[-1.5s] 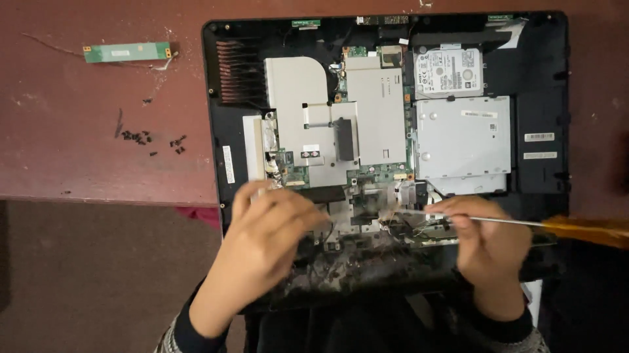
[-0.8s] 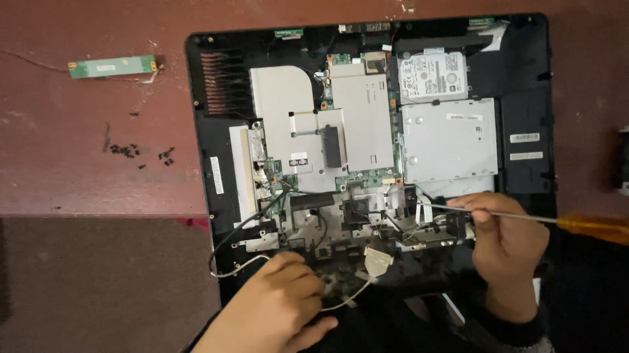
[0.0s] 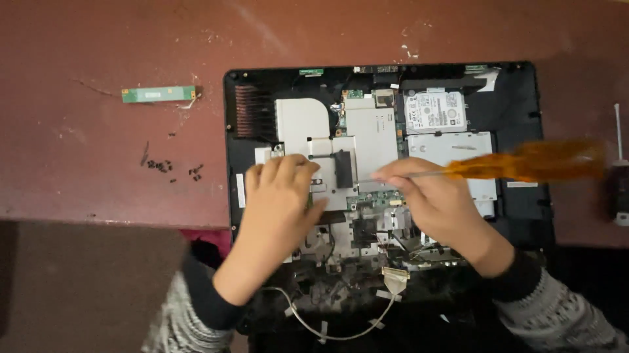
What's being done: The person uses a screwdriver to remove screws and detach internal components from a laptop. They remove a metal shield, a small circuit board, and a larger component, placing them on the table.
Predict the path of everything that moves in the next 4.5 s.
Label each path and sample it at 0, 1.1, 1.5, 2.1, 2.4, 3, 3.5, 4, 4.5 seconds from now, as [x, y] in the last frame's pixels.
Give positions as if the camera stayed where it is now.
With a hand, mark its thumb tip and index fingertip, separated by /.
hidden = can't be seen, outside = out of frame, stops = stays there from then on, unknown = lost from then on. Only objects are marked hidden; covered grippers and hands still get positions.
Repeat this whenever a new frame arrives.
orange-handled screwdriver: [482, 168] [446, 131] [430, 141] [414, 138] [415, 123] [398, 101] [367, 107] [370, 112] [369, 93]
left hand: [319, 203]/[314, 166] [332, 174]/[335, 165] [334, 189]/[327, 143] [378, 139]/[412, 131] [376, 135]/[405, 126] [362, 130]/[380, 122] [362, 134]/[352, 120] [351, 144]/[360, 141] [361, 133]/[344, 140]
right hand: [396, 173]/[384, 173] [374, 140]/[357, 143] [380, 145]/[353, 156] [389, 130]/[390, 135] [407, 123]/[419, 83] [440, 81]/[398, 102] [360, 137]/[351, 90] [465, 81]/[385, 82] [394, 116]/[381, 60]

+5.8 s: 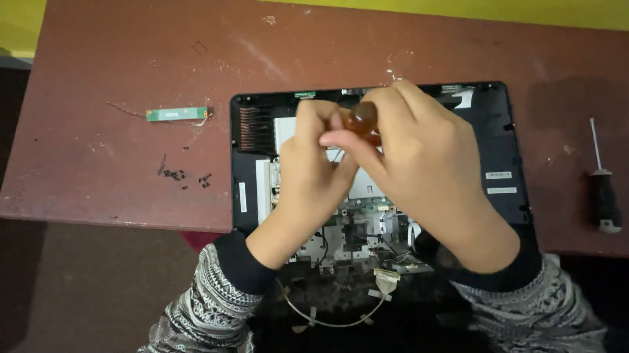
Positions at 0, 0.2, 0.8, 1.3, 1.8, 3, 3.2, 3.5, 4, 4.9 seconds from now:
orange-handled screwdriver: [358, 123] [366, 136] [339, 102] [376, 112] [350, 109] [368, 118] [352, 124] [404, 164] [368, 160] [360, 172]
left hand: [359, 142]/[336, 127] [373, 153]/[344, 106] [334, 140]/[339, 137] [340, 157]/[349, 147] [342, 153]/[335, 155] [354, 139]/[349, 73] [378, 133]/[344, 112] [426, 194]/[403, 128] [365, 181]/[375, 140] [382, 188]/[349, 160]
right hand: [329, 140]/[369, 118] [355, 148]/[345, 129] [326, 135]/[356, 72] [384, 81]/[350, 77] [372, 113]/[336, 105] [366, 106]/[365, 144] [352, 134]/[355, 155] [335, 175]/[336, 176] [343, 191]/[337, 181] [374, 153]/[350, 153]

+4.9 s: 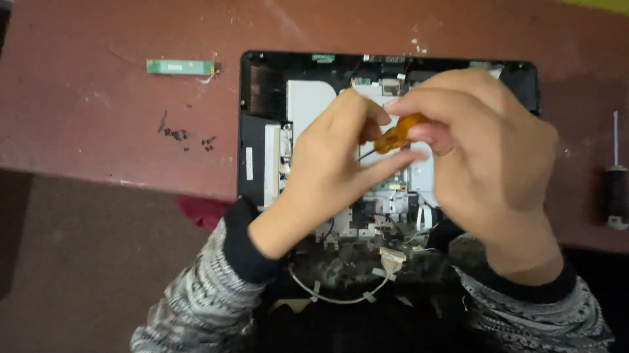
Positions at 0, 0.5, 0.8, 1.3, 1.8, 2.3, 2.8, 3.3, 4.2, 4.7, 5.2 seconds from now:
orange-handled screwdriver: [395, 137] [370, 138] [402, 133] [389, 163] [379, 147] [379, 143] [382, 138] [397, 163] [398, 172] [397, 151] [410, 166]
left hand: [416, 158]/[381, 125] [379, 141]/[341, 142] [369, 156]/[369, 165] [365, 184]/[324, 82] [373, 142]/[405, 131] [391, 151]/[366, 131] [394, 154]/[357, 150] [395, 169]/[401, 172] [392, 168]/[408, 181] [351, 171]/[364, 179] [419, 192]/[451, 109]
right hand: [418, 114]/[391, 113] [368, 184]/[352, 113] [443, 92]/[400, 114] [416, 138]/[378, 148] [387, 141]/[363, 130] [384, 145]/[380, 122] [389, 151]/[379, 90] [507, 114]/[444, 139] [455, 121]/[444, 156] [401, 170]/[373, 142] [380, 153]/[380, 157]

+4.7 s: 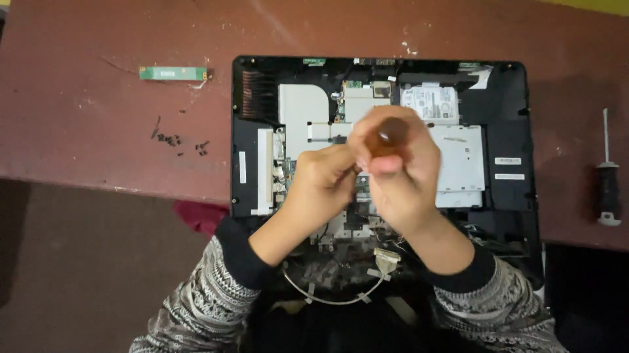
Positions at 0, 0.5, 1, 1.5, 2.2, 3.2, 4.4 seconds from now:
orange-handled screwdriver: [386, 145] [399, 160] [410, 150] [413, 137] [411, 142] [245, 105] [206, 165]
gray metal shield plate: [332, 134] [332, 134] [332, 134] [332, 134] [332, 134] [327, 136] [330, 37]
left hand: [343, 168]/[356, 175] [400, 182]/[431, 100] [447, 169]/[411, 126] [429, 162]/[386, 144] [406, 170]/[411, 102] [301, 144]/[316, 138] [219, 196]/[232, 191]
right hand: [386, 163]/[361, 136] [372, 149]/[373, 153] [406, 158]/[425, 125] [423, 139]/[436, 126] [424, 138]/[405, 116] [338, 167]/[327, 151] [338, 92]/[334, 46]

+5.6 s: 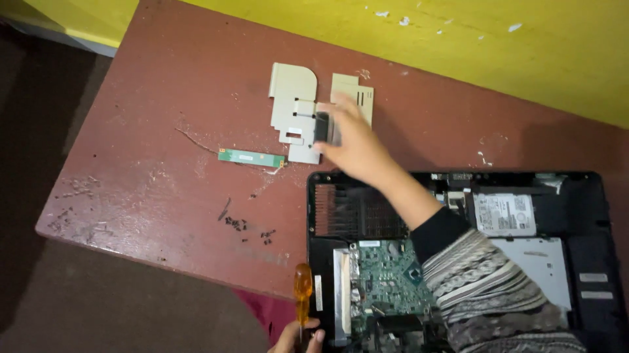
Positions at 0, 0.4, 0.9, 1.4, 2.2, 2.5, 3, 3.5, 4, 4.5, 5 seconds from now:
orange-handled screwdriver: [303, 299] [294, 300] [291, 290] [291, 291] [293, 292] [305, 295] [309, 304] [290, 292] [294, 322] [302, 343] [304, 346]
silver coin cell battery: hidden [395, 245] [395, 245] [395, 245] [365, 170] [283, 167] [265, 192] stops
open black laptop chassis: [442, 289] [442, 289] [442, 289] [442, 289] [442, 289] [442, 289] [442, 289] [442, 289] [459, 296] [467, 298] [467, 299]
left hand: [320, 328]/[316, 325] [311, 329]/[305, 318] [311, 324]/[308, 315] [313, 324]/[310, 315] [316, 327]/[312, 320] [321, 326]/[320, 320] [322, 332]/[320, 323] [311, 324]/[307, 312] [312, 342]/[306, 335] [308, 352]/[300, 341] outside/[301, 343]
right hand: [315, 147]/[317, 107] [483, 234]/[474, 208] [478, 257]/[470, 234] [400, 256]/[396, 242] [368, 177]/[369, 175] [286, 170]/[288, 166] [356, 143]/[340, 139] [475, 278]/[465, 246] [477, 273]/[469, 251] [477, 273]/[469, 258] [478, 273]/[470, 260]

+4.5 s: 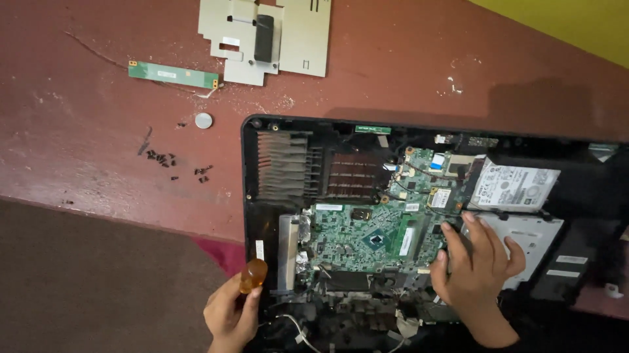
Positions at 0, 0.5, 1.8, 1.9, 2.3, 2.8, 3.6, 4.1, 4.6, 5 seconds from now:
orange-handled screwdriver: [251, 278] [252, 282] [276, 218] [289, 213] [287, 206] [284, 201] outside [606, 335] [600, 336] outside
open black laptop chassis: [428, 255] [427, 259] [415, 258] stops
left hand: [255, 288]/[249, 275] [254, 291]/[250, 277] [261, 251]/[260, 253] [272, 247]/[270, 245] [273, 240]/[270, 235] [271, 237]/[267, 231] [494, 324]/[504, 336] [507, 274]/[540, 300] [518, 277]/[514, 293] [503, 292]/[507, 302]
right hand: [447, 249]/[446, 228] [449, 248]/[446, 229] [444, 217]/[436, 216] [449, 215]/[442, 206] [432, 203]/[432, 203] [443, 221]/[441, 228] outside/[543, 321] outside outside outside

